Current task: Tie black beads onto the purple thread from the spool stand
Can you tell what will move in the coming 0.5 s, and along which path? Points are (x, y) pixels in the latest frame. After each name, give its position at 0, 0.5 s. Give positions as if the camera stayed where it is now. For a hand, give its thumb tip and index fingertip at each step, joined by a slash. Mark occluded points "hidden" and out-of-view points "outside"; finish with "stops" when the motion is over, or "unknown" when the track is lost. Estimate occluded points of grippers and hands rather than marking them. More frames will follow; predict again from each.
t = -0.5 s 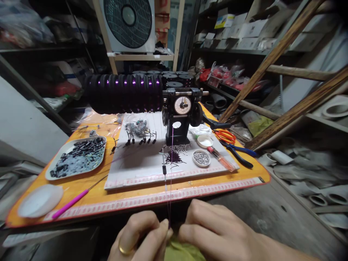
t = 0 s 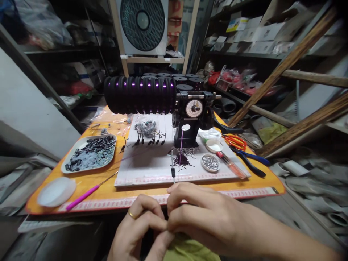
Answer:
purple thread: (179, 165) (181, 158)
right hand: (174, 223)/(170, 232) (182, 228)/(176, 236)

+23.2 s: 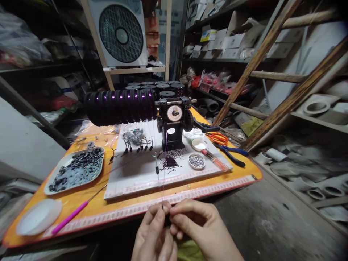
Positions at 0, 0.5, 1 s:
right hand: (170, 218)/(169, 215) (166, 225)/(165, 218) (165, 235)/(166, 213)

